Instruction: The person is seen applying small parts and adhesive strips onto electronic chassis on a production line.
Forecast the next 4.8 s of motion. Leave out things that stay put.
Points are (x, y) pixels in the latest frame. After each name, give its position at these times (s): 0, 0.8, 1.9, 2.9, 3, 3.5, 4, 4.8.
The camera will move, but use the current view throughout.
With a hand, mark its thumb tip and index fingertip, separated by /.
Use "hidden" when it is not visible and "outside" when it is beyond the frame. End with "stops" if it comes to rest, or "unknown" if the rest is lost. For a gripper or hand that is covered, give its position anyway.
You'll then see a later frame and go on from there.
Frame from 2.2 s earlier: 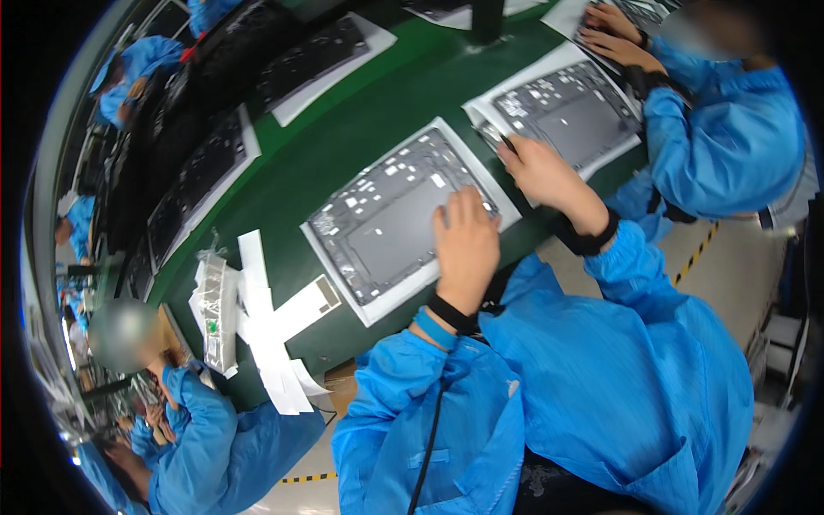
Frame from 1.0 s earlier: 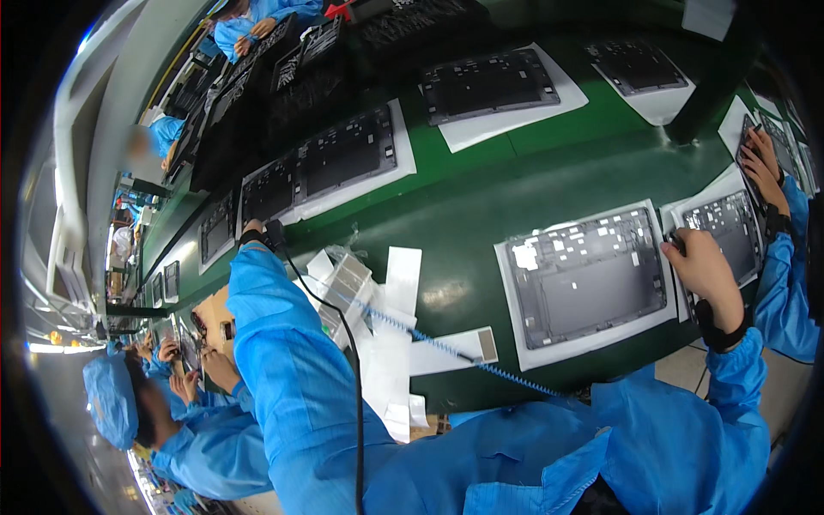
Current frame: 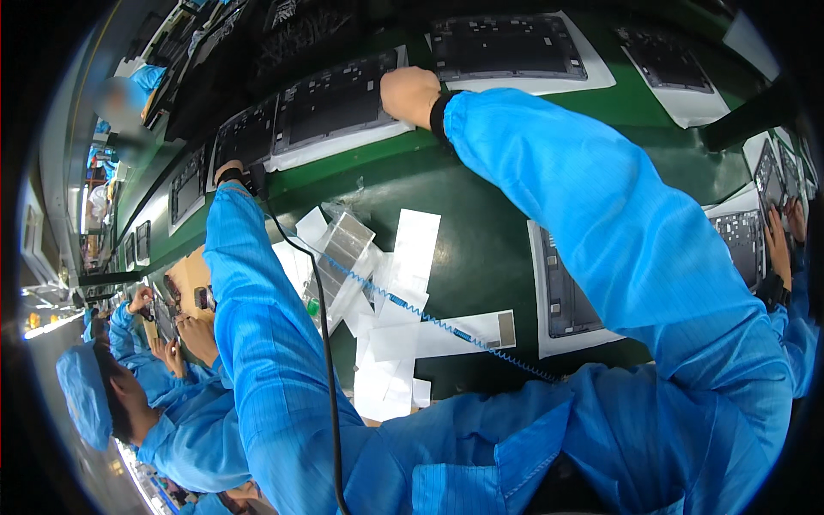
gray tablet chassis on foam sheet: (573, 286) (573, 286) (573, 286) (573, 286) (573, 286) (573, 286) (573, 286) (616, 280)
gray tablet chassis on foam sheet: (245, 139) (214, 127) (365, 81) (402, 15) (497, 5) (464, 50) (472, 41) hidden
left hand: (247, 163)/(240, 158) (209, 164)/(202, 164) (263, 132)/(256, 153) (289, 84)/(284, 48) (339, 76)/(345, 44) (341, 102)/(347, 82) (362, 66)/(358, 71) (542, 240)/(521, 240)
right hand: (395, 93)/(398, 92) (409, 81)/(410, 78) (384, 81)/(388, 87) outside outside/(512, 8) (501, 40)/(503, 40) (497, 27)/(487, 23) (803, 227)/(802, 191)

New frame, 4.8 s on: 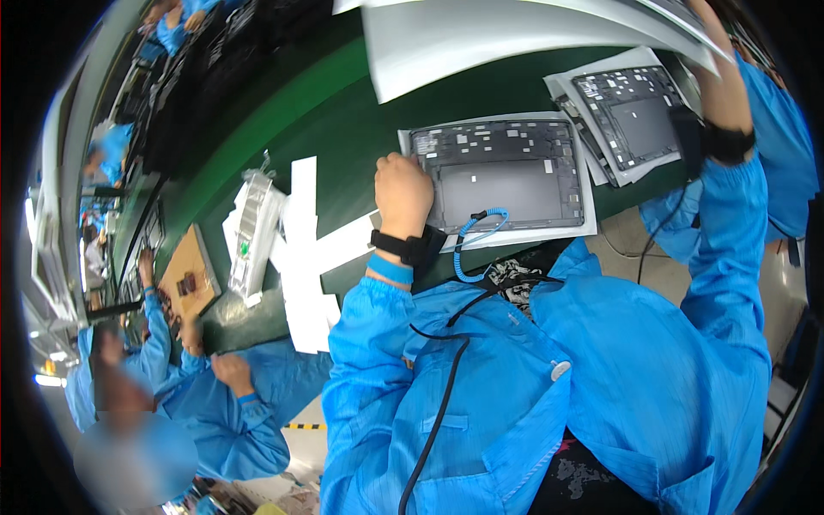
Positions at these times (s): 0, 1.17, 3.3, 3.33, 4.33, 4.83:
gray tablet chassis on foam sheet: (496, 176) hidden (346, 37) stops
gray tablet chassis on foam sheet: hidden (457, 85) (472, 137) (472, 139) outside (411, 149)
gray tablet chassis on foam sheet: hidden hidden hidden hidden (614, 94) (634, 110)
left hand: (412, 164)/(396, 171) (260, 79)/(267, 83) (366, 137)/(373, 153) (367, 138)/(376, 151) (218, 54)/(248, 68) (334, 188)/(348, 183)
right hand: (640, 2)/outside (577, 85)/(583, 44) (583, 117)/(564, 126) (584, 116)/(564, 126) (682, 86)/(675, 70) (691, 103)/(684, 95)

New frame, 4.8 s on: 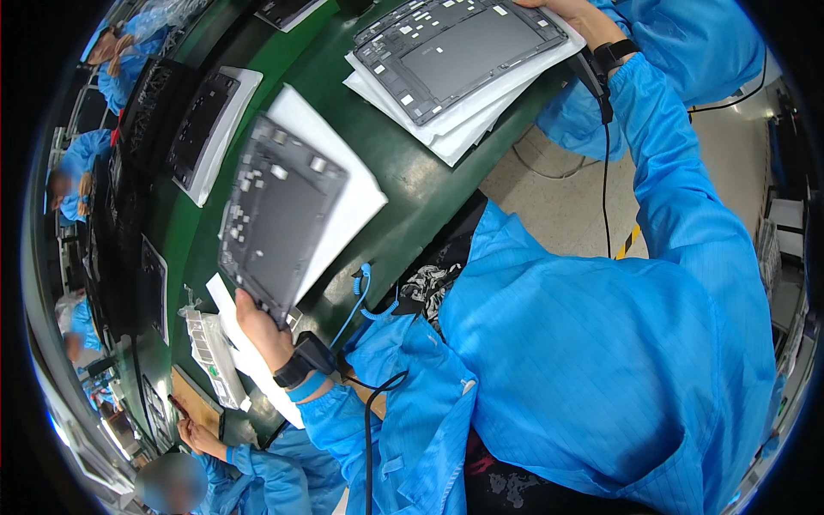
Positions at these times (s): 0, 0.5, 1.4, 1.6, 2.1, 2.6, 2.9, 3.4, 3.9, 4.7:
gray tablet chassis on foam sheet: (281, 219) (325, 213) (329, 231) stops
gray tablet chassis on foam sheet: (457, 49) (463, 43) (459, 35) (445, 52) (435, 32) (274, 57) (173, 162) (135, 260) (130, 153) (157, 182)
left hand: (236, 295)/(247, 281) (272, 285)/(270, 289) (388, 135)/(365, 134) (412, 92)/(396, 110) (376, 48)/(390, 55) (197, 120)/(218, 110) (133, 241)/(146, 226) (128, 316)/(135, 308) (103, 202)/(109, 190) (131, 230)/(140, 225)
right hand: (512, 2)/outside (515, 1)/outside (520, 5)/outside (508, 11)/(526, 11) (505, 10)/(530, 16) outside/(379, 16) (208, 47)/(203, 83) (128, 220)/(140, 217) (147, 54)/(154, 58) (180, 134)/(172, 131)

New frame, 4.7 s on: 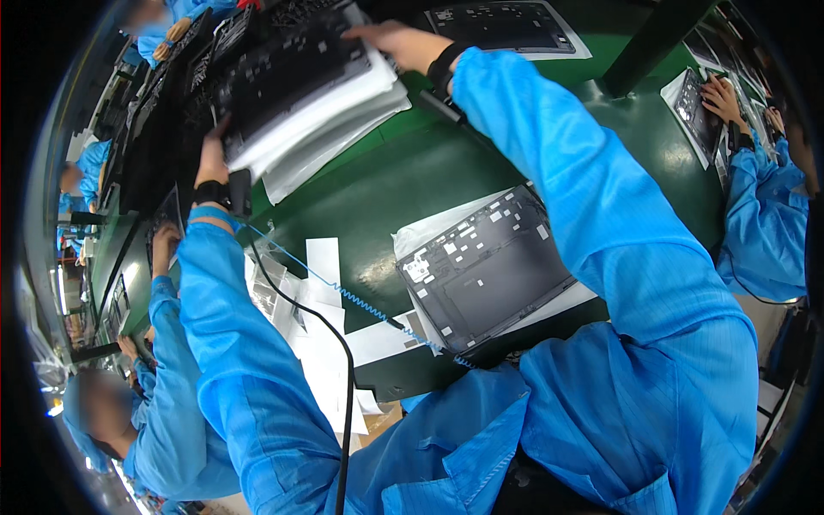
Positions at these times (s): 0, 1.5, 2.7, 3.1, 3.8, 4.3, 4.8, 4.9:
black tweezers: hidden hidden (601, 323) (444, 327) (451, 325) (469, 299) (460, 260) (460, 261)
gray tablet chassis on foam sheet: (294, 80) (458, 18) (643, 220) stops
left hand: (226, 111)/(237, 111) (374, 29)/(374, 35) (421, 361)/(400, 341) (423, 357)/(400, 337) (426, 355)/(403, 335) (428, 357)/(409, 338) (427, 316)/(416, 308) (427, 314)/(415, 305)
right hand: (360, 51)/(348, 40) (548, 31)/(551, 32) (626, 298)/(599, 297) (427, 335)/(434, 332) (436, 331)/(442, 329) (450, 297)/(451, 285) (443, 261)/(449, 252) (443, 262)/(449, 254)

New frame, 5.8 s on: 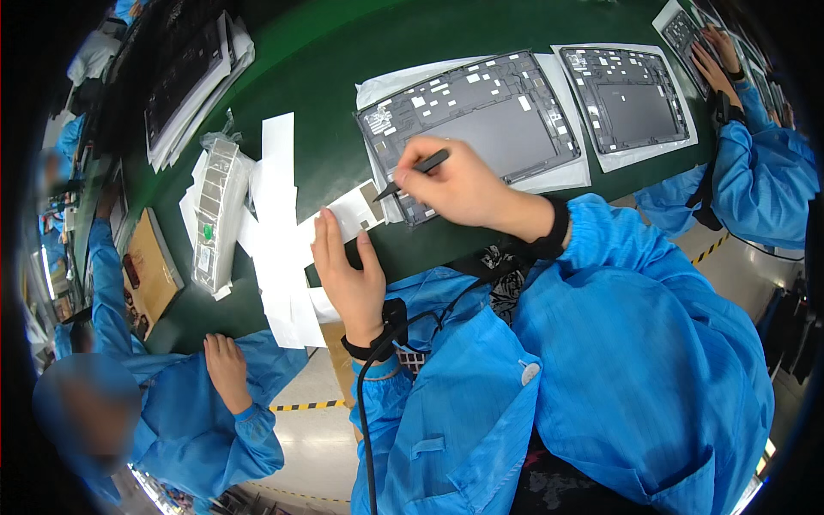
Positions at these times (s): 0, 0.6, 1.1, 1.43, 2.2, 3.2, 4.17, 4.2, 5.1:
black tweezers: (412, 175) (394, 190) (399, 194) (445, 187) (438, 199) (402, 162) stops
right hand: (396, 172)/(403, 177) (379, 198)/(388, 201) (388, 198)/(388, 192) (432, 184)/(429, 178) (423, 195)/(421, 184) (389, 166)/(395, 168) (389, 176)/(394, 176) stops

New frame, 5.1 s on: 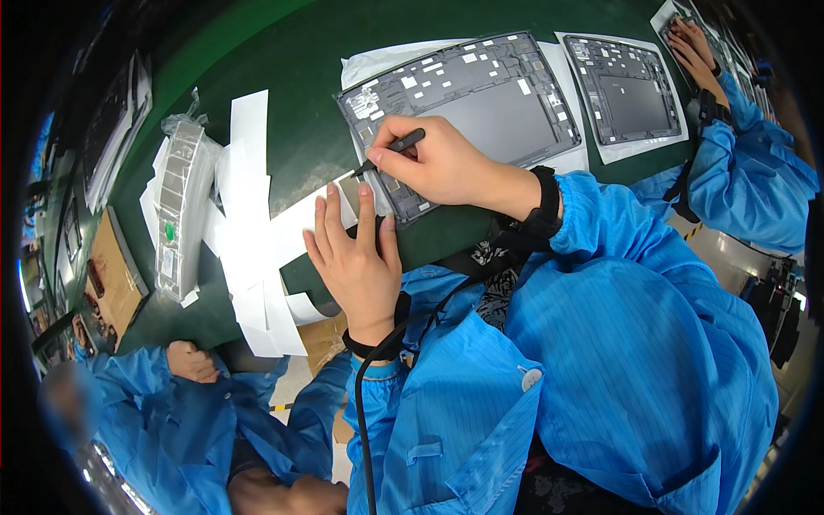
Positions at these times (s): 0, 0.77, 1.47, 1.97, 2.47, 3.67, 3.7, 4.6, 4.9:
black tweezers: (388, 153) (391, 148) (582, 88) (585, 105) (586, 107) (566, 109) (566, 107) (528, 156) (530, 162)
gray tablet chassis on foam sheet: (460, 121) (460, 121) (460, 121) (460, 121) (460, 121) (454, 113) (456, 110) (199, 12) (211, 33)
right hand: (374, 159)/(380, 161) (376, 154)/(379, 155) (567, 84)/(577, 62) (580, 101)/(586, 86) (579, 106)/(586, 94) (560, 134)/(566, 126) (560, 136)/(566, 128) (534, 165)/(548, 163) (534, 171)/(549, 169)

